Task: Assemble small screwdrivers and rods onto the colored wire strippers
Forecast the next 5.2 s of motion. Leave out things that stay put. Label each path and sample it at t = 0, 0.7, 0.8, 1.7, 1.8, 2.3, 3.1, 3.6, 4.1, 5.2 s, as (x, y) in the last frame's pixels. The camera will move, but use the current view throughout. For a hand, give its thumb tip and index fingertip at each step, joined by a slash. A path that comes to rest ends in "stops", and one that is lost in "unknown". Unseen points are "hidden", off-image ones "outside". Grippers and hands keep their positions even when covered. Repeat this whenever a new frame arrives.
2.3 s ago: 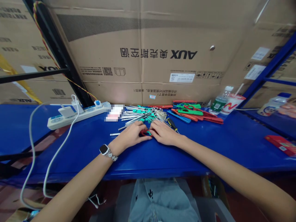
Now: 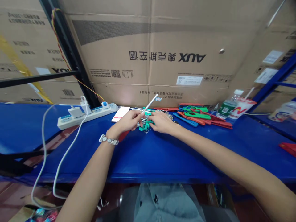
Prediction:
red plastic handle with metal rod: (129, 128) (138, 121) (139, 121) (147, 124) (148, 124) (149, 125) (158, 122) (165, 119) (165, 121) (155, 138)
small green plastic collar: hidden hidden hidden (182, 111) (180, 112) (178, 115) hidden hidden hidden hidden
left hand: (150, 115)/(144, 120) (149, 118)/(143, 124) (149, 117)/(143, 125) (156, 123)/(151, 128) (156, 123)/(151, 129) (158, 126)/(152, 132) (161, 126)/(161, 107) (165, 127)/(158, 131) (167, 129)/(160, 134) (155, 124)/(149, 136)
right hand: (149, 124)/(149, 124) (150, 121)/(152, 119) (151, 118)/(154, 119) (183, 108)/(183, 113) (182, 109)/(182, 114) (176, 118)/(177, 119) (162, 121)/(163, 122) (184, 104)/(184, 111) (180, 106)/(180, 115) (154, 145)/(153, 135)

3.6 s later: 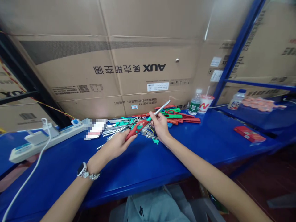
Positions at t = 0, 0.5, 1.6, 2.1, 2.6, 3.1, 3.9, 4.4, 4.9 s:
red plastic handle with metal rod: (137, 128) (138, 129) (131, 148) (141, 145) (133, 148) stops
black and yellow screwdriver: (156, 134) (156, 134) (156, 134) (155, 132) (148, 124) (130, 118) (138, 117) (145, 117) (145, 117)
left hand: (137, 136)/(132, 141) (140, 137)/(135, 143) (126, 135)/(122, 148) (147, 147)/(145, 144) (133, 130)/(131, 135) (131, 134)/(132, 135) (132, 132)/(131, 131) (134, 135)/(135, 137) (135, 135)/(135, 137)
right hand: (149, 111)/(153, 117) (147, 114)/(151, 121) (130, 156)/(130, 145) (155, 133)/(156, 128) (144, 122)/(144, 121) (126, 122)/(130, 117) (132, 120)/(136, 120) (137, 117)/(141, 119) (137, 118)/(141, 118)

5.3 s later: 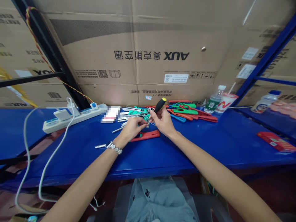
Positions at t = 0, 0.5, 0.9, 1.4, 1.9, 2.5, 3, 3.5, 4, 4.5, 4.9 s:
black and yellow screwdriver: (158, 108) (162, 108) (160, 110) (162, 108) (165, 108) (160, 110) (157, 110) (163, 108) (163, 108) (162, 109) (160, 109)
left hand: (148, 125)/(148, 126) (157, 135)/(153, 132) (153, 134)/(150, 133) (155, 133)/(152, 128) (153, 128)/(153, 131) (154, 134)/(150, 131) (154, 134)/(150, 132) (154, 129)/(152, 128) (152, 128)/(151, 129) stops

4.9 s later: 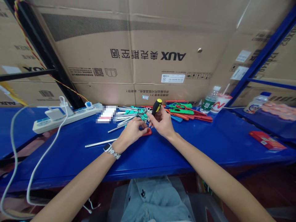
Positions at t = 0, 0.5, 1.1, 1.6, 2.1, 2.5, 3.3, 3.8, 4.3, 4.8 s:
left hand: (147, 128)/(146, 130) (150, 133)/(147, 131) (150, 133)/(147, 131) (150, 134)/(147, 131) (150, 134)/(147, 132) (151, 134)/(148, 133) (152, 107)/(147, 102) (154, 104)/(154, 100) (155, 103)/(158, 102) (156, 102)/(159, 101)

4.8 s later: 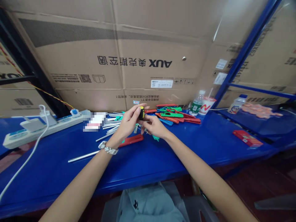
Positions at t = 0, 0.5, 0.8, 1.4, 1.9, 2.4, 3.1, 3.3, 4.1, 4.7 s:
red plastic handle with metal rod: (130, 141) (130, 141) (130, 141) (130, 141) (130, 141) (132, 138) (133, 139) (133, 139) (132, 131) (139, 110)
black and yellow screwdriver: (141, 116) (142, 117) (140, 117) (141, 118) (139, 118) (141, 117) (140, 118) (141, 118) (144, 140) (144, 140)
small green plastic collar: hidden hidden hidden hidden (110, 139) hidden hidden hidden hidden (130, 108)
left hand: (144, 108)/(148, 107) (145, 110)/(148, 109) (148, 110)/(144, 110) (145, 109)/(146, 110) (143, 110)/(146, 107) (140, 140)/(138, 137) (140, 141)/(135, 138) (140, 141)/(135, 138) (131, 135)/(135, 130) (128, 109)/(132, 108)
right hand: (135, 122)/(138, 123) (134, 125)/(138, 126) (131, 124)/(140, 122) (133, 126)/(136, 121) (131, 126)/(142, 122) (137, 123)/(136, 124) (134, 124)/(139, 124) (133, 124)/(143, 124) (144, 130)/(144, 127) (146, 111)/(144, 108)

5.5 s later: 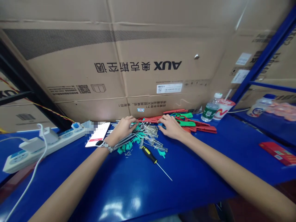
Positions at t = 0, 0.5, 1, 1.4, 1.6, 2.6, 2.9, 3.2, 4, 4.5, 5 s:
red plastic handle with metal rod: (149, 120) (148, 120) (146, 121) (142, 122) stops
black and yellow screwdriver: (153, 158) (153, 158) (153, 158) (153, 158) (153, 158) (153, 158) (153, 158) (150, 157) (156, 157) (155, 171) (155, 171)
red plastic handle shell without rod: hidden hidden (159, 114) (146, 112) (144, 125) (137, 159) (131, 165) (140, 167) (144, 163) stops
left hand: (138, 124)/(139, 124) (141, 119)/(144, 120) (139, 121)/(140, 122) (140, 114)/(139, 116) (128, 113)/(135, 120) (128, 160)/(126, 162) (120, 166)/(118, 171) (128, 168)/(127, 172) (145, 171)/(140, 164) (129, 136)/(131, 135) (132, 134)/(133, 128)
right hand: (159, 126)/(158, 125) (159, 119)/(155, 119) (156, 119)/(156, 117) (152, 116)/(152, 115) (149, 130)/(150, 128) (139, 126)/(136, 124) (136, 142)/(137, 141) (150, 157)/(150, 152) (153, 151)/(150, 148) (142, 139)/(145, 137) (142, 131)/(143, 133)

